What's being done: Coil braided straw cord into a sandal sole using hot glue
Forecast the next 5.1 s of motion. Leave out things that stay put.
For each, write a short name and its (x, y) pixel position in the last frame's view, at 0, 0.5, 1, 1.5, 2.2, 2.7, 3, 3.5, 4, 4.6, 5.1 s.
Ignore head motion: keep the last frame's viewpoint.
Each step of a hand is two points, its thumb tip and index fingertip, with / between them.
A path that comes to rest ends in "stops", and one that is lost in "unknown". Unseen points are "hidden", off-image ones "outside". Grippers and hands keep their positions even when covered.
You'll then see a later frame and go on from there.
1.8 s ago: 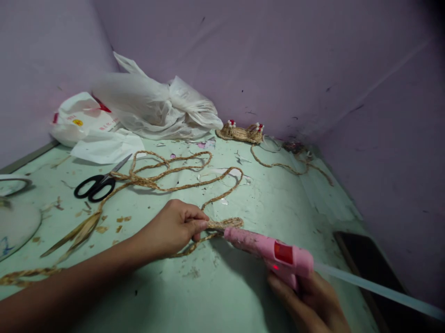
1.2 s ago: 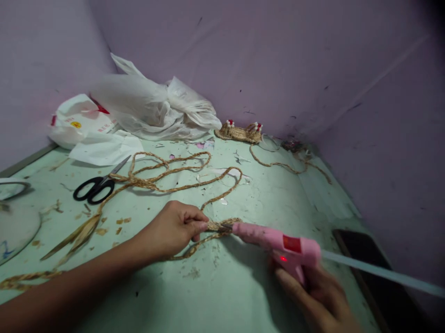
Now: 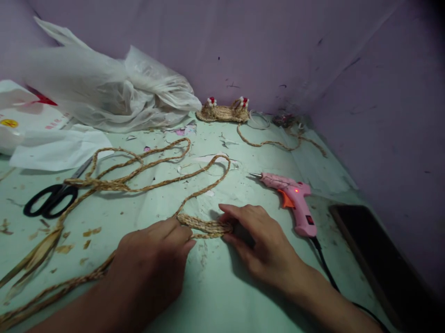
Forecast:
braided straw cord with coiled end: (205, 226) (207, 228) (202, 234) (205, 231) (207, 231) (212, 234) stops
left hand: (187, 239)/(186, 243) (188, 238)/(187, 243) (189, 257)/(183, 273) (193, 254)/(193, 273) (203, 270)/(203, 279) (193, 268)/(202, 276) (187, 258)/(198, 269) (176, 242)/(187, 246) (183, 240)/(182, 247) (191, 232)/(176, 244) (178, 231)/(196, 222)
right hand: (230, 233)/(218, 208) (241, 236)/(225, 205) (234, 236)/(222, 214) (233, 235)/(225, 216) (234, 232)/(226, 217) (233, 244)/(226, 224) (234, 241)/(223, 229) (235, 240)/(223, 228) (234, 240)/(223, 231) (235, 241)/(222, 236) (238, 239)/(224, 233)

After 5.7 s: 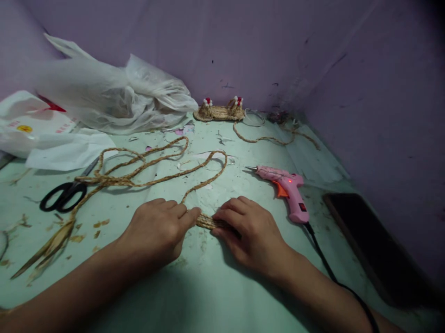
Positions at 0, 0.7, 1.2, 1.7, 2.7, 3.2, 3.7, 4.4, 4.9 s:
braided straw cord with coiled end: (206, 222) (197, 220) (192, 220) (193, 220) (215, 223) (222, 222) stops
left hand: (185, 220)/(198, 213) (178, 220)/(184, 219) (168, 224)/(171, 231) (174, 213)/(153, 224) (207, 227)/(210, 224) (209, 226)/(209, 231) (211, 228)/(210, 233) (202, 232)/(208, 238) (206, 232)/(211, 236)
right hand: (215, 228)/(212, 223) (205, 229)/(201, 220) (206, 223)/(199, 222) (205, 222)/(198, 225) (231, 222)/(225, 219) (238, 223)/(234, 219) (235, 219)/(231, 217) (236, 219)/(233, 217) (243, 226)/(241, 227)

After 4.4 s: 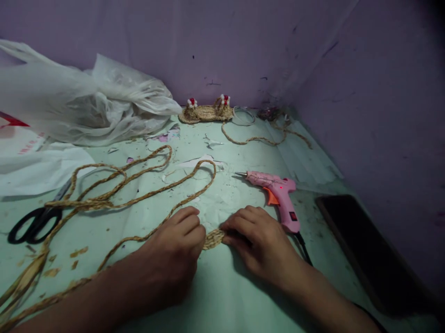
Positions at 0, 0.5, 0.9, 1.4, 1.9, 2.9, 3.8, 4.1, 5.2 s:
pink hot glue gun: (277, 187) (277, 187) (277, 187) (277, 187) (277, 187) hidden (290, 247) (289, 247) (285, 249)
left hand: (191, 251)/(197, 259) (194, 252)/(200, 256) (199, 254)/(200, 255) (200, 254)/(200, 255) (200, 251)/(200, 252) (195, 249)/(195, 250) stops
right hand: (226, 235)/(223, 233) (232, 244)/(231, 246) (231, 242)/(220, 241) (237, 247)/(219, 250) (236, 250)/(222, 257) unknown

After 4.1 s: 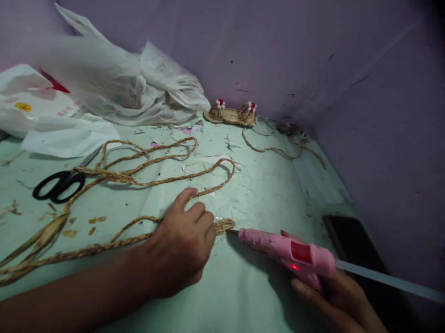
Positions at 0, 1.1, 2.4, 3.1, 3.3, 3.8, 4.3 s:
pink hot glue gun: (295, 254) (291, 255) hidden (290, 204) stops

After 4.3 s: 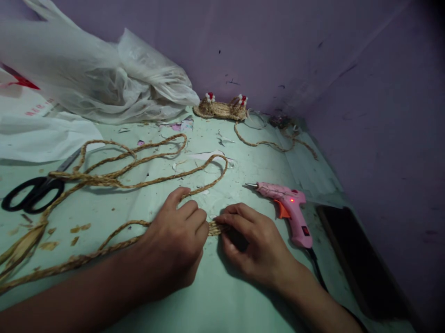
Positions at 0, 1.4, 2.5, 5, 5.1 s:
braided straw cord with coiled end: (213, 228) (204, 230) (147, 187) hidden hidden
right hand: (227, 235)/(214, 222) (212, 236)/(207, 227) unknown

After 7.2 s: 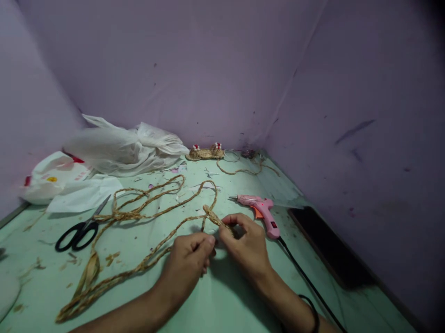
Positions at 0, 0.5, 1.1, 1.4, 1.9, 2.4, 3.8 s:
pink hot glue gun: (260, 206) (260, 206) (260, 206) (260, 206) (260, 206) (260, 206) (246, 196)
braided straw cord with coiled end: (218, 221) (218, 220) (210, 228) (210, 225) (201, 247) (196, 295) (178, 251)
left hand: (214, 236)/(212, 256) (212, 249)/(214, 255) (133, 187)/(118, 178) (196, 228)/(184, 243) (207, 233)/(212, 240) (206, 277)/(214, 293) (181, 245)/(194, 247)
right hand: (224, 226)/(222, 226) (227, 226)/(225, 225) (222, 235)/(218, 235) (218, 233)/(217, 232) (223, 219)/(216, 229) (204, 217)/(199, 225) (242, 224)/(235, 212)

